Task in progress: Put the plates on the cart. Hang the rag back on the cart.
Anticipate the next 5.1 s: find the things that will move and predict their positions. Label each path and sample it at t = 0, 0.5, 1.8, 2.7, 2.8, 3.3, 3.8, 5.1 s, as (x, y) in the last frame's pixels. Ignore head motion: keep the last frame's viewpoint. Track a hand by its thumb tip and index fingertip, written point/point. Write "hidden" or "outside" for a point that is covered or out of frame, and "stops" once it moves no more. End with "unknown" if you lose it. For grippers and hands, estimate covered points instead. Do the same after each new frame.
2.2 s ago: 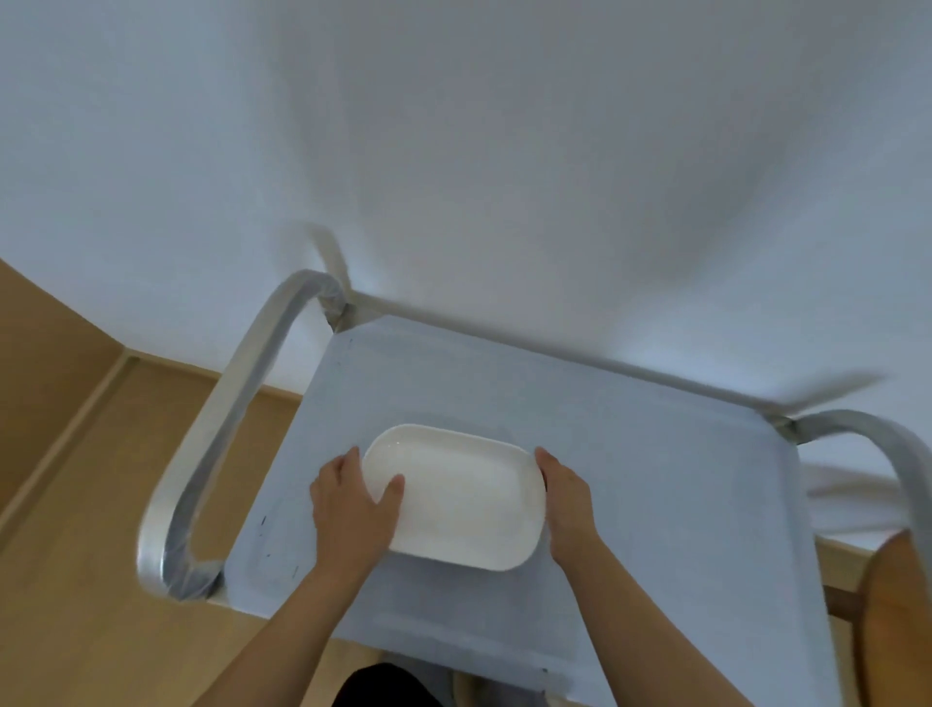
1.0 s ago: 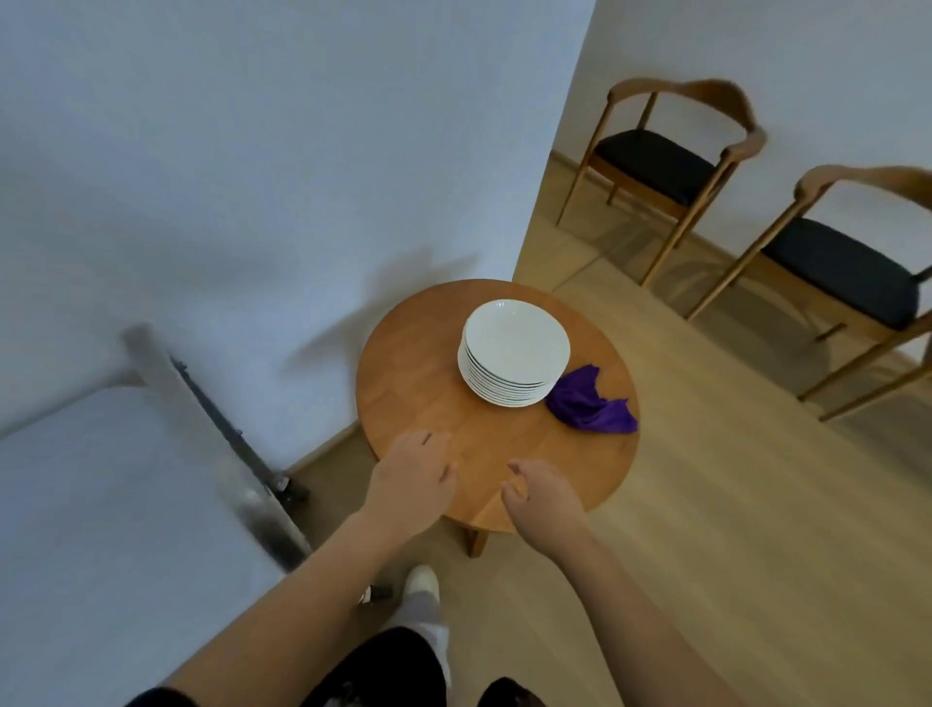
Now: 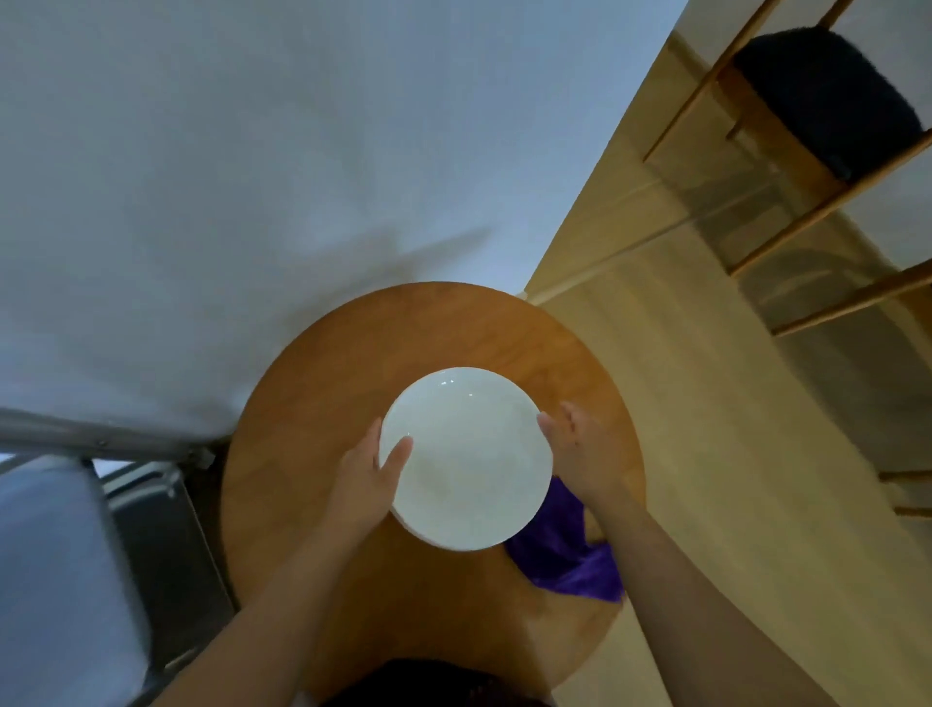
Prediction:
stack of round white plates: (466, 458) (461, 461) outside outside outside outside outside outside
left hand: (412, 432)/(400, 414) (382, 433)/(405, 431) unknown
right hand: (538, 410)/(556, 398) (516, 403)/(491, 406) outside outside outside outside outside (565, 657)/(556, 670)

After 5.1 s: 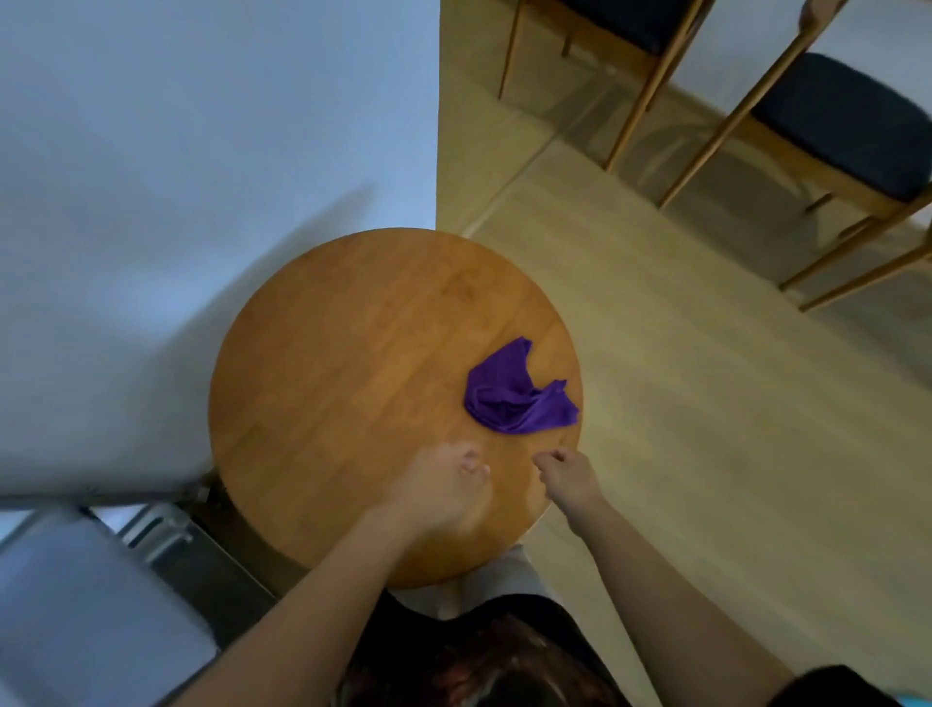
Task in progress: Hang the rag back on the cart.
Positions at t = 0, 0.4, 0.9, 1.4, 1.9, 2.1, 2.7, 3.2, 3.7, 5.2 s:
purple rag: (513, 395) (509, 396) (499, 334) (337, 393) (237, 440) (228, 435) (183, 487) (154, 411) (213, 458) (98, 480)
left hand: (481, 466)/(476, 465) (518, 434)/(507, 432) (480, 350)/(443, 338) (303, 335)/(312, 325) (95, 423)/(77, 382) (23, 456)/(5, 406) outside outside outside/(169, 404) outside
right hand: (536, 460)/(532, 472) (541, 404)/(551, 417) (498, 321)/(495, 309) (325, 309)/(307, 271) (200, 285)/(202, 282) (177, 294)/(197, 281) (212, 342)/(211, 360) (286, 308)/(110, 399) (69, 468)/(65, 425) (138, 362)/(117, 319)

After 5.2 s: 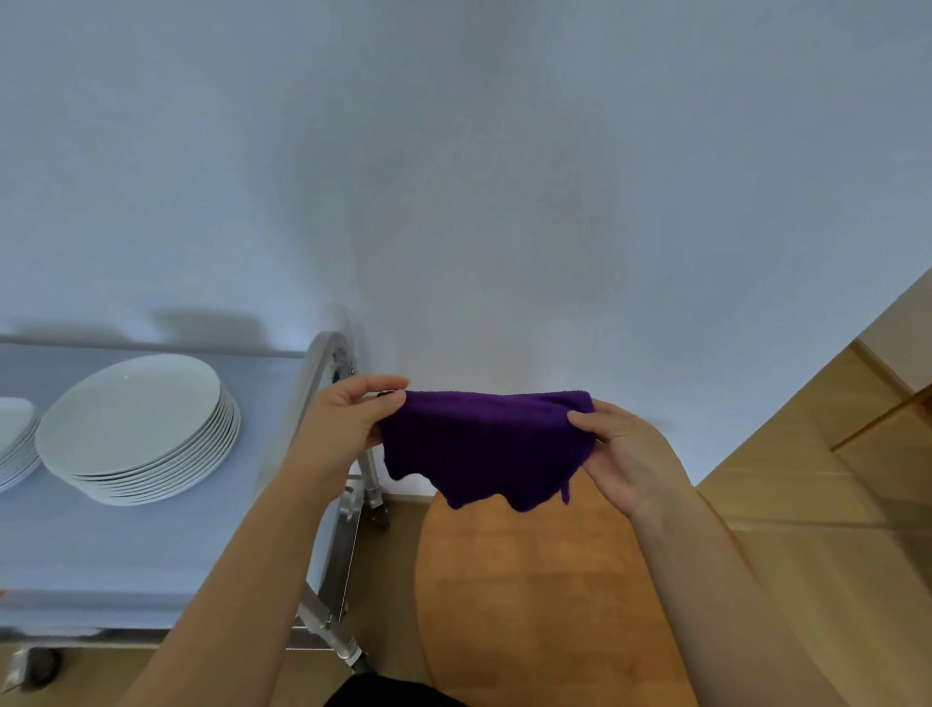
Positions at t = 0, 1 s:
purple rag: (486, 443) (271, 415)
left hand: (399, 396)/(409, 380) (228, 459)/(228, 463)
right hand: (563, 417)/(564, 394) (286, 333)/(272, 339)

